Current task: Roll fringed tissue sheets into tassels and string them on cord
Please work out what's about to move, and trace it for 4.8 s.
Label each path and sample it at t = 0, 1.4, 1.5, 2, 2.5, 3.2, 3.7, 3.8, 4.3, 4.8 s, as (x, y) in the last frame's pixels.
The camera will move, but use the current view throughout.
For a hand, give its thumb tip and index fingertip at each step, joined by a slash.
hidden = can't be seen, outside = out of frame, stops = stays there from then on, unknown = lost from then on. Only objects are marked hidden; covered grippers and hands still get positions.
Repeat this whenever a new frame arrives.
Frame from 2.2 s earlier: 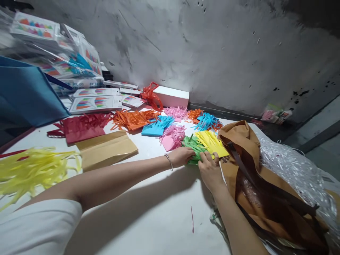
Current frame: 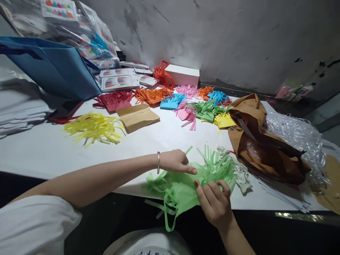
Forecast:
green fringed tissue sheet: (191, 184) (187, 175) (184, 174) (188, 174) (192, 171) (188, 170) (187, 170) (188, 170) (185, 171) (187, 173)
right hand: (202, 189)/(195, 182) (187, 186)/(188, 176) (185, 189)/(189, 176) (200, 186)/(194, 185) (202, 166)/(203, 166) (195, 180)/(190, 178) (196, 166)/(199, 173) (196, 165)/(197, 169) (190, 175)/(185, 176) (197, 175)/(196, 179)

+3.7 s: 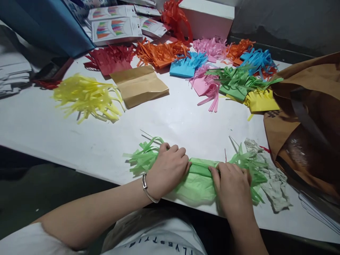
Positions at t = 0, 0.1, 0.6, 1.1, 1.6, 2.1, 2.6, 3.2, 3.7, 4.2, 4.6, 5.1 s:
green fringed tissue sheet: (201, 168) (202, 168) (199, 171) (201, 172) (199, 173) (203, 176) (205, 175) (206, 174) (249, 174) outside outside outside
left hand: (190, 161)/(183, 167) (190, 161)/(182, 167) (193, 172)/(189, 178) (188, 167)/(184, 171) (192, 170)/(191, 172) (193, 173)/(191, 173) (194, 170)/(190, 173) (204, 182)/(197, 181) (197, 184)/(202, 157) (228, 224)/(243, 231) outside outside
right hand: (214, 165)/(217, 174) (214, 165)/(215, 169) (205, 180)/(198, 176) (214, 178)/(213, 183) (203, 179)/(200, 181) (213, 187)/(206, 185) (213, 180)/(212, 186) (208, 178)/(202, 178) (318, 203)/(322, 203) outside outside outside

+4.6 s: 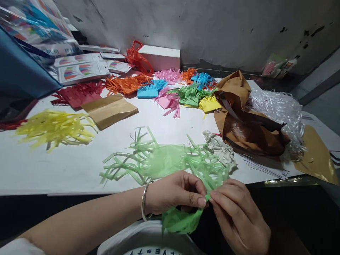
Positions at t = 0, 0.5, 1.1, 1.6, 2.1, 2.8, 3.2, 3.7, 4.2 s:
green fringed tissue sheet: (189, 216) (204, 214) (220, 191) (223, 191) (226, 190) (220, 188) (225, 188) (225, 190) (187, 199)
left hand: (211, 203)/(202, 204) (221, 198)/(220, 200) (237, 172)/(236, 176) (243, 132)/(244, 136) (247, 146)/(239, 146) (239, 136)/(242, 136) unknown
right hand: (215, 197)/(211, 197) (220, 201)/(220, 192) unknown

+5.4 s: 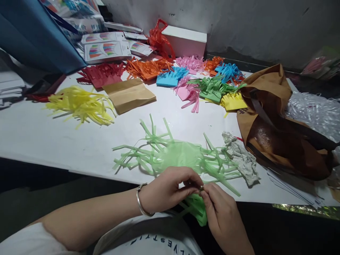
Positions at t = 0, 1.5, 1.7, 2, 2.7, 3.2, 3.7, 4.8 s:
green fringed tissue sheet: (197, 208) hidden (90, 125) stops
green fringed tissue sheet: (180, 156) (180, 156) (180, 156) (180, 162) (182, 162) (180, 163) (178, 165) (179, 169)
right hand: (205, 194)/(201, 205) (181, 180)/(172, 167) (185, 175)/(176, 166) (186, 181)/(176, 173) (191, 160)/(192, 156) (180, 171)/(178, 168) (189, 164)/(190, 171) (192, 169)/(193, 172)

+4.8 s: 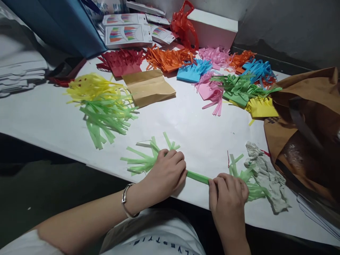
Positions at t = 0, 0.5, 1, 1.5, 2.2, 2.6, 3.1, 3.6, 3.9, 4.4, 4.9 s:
green fringed tissue sheet: (198, 177) (196, 176) (200, 181) (202, 182) (251, 250) outside (289, 227) (294, 228) (287, 238) (255, 251) (224, 254)
left hand: (186, 168)/(182, 172) (188, 174)/(190, 176) (191, 174)/(190, 178) (191, 177)/(190, 182) (231, 215)/(210, 209) (275, 231)/(277, 239) (315, 170)/(313, 174) (327, 175)/(315, 176) (318, 194)/(297, 183) (239, 201)/(230, 196) (218, 198)/(214, 193)
right hand: (213, 181)/(213, 184) (200, 180)/(197, 181) (213, 189)/(208, 188) (212, 186)/(206, 185) (247, 227)/(236, 218) (278, 234)/(291, 224) (286, 218)/(263, 213) (284, 218)/(263, 214) (277, 218)/(263, 218) (240, 212)/(231, 215) (219, 205)/(213, 216)

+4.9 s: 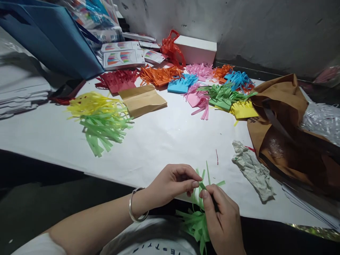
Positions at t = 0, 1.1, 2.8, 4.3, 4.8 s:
green fringed tissue sheet: (198, 216) (195, 200) (104, 116) stops
folded pink fringed tissue: (198, 100) (198, 100) (192, 148) (191, 164) (191, 166)
left hand: (202, 185)/(200, 183) (189, 188)/(187, 193) (191, 120)/(190, 111) (195, 167)/(189, 164) (193, 170)/(189, 166)
right hand: (205, 193)/(201, 205) (192, 195)/(190, 202) (205, 159)/(215, 144) (198, 167)/(203, 157) (196, 166)/(203, 159)

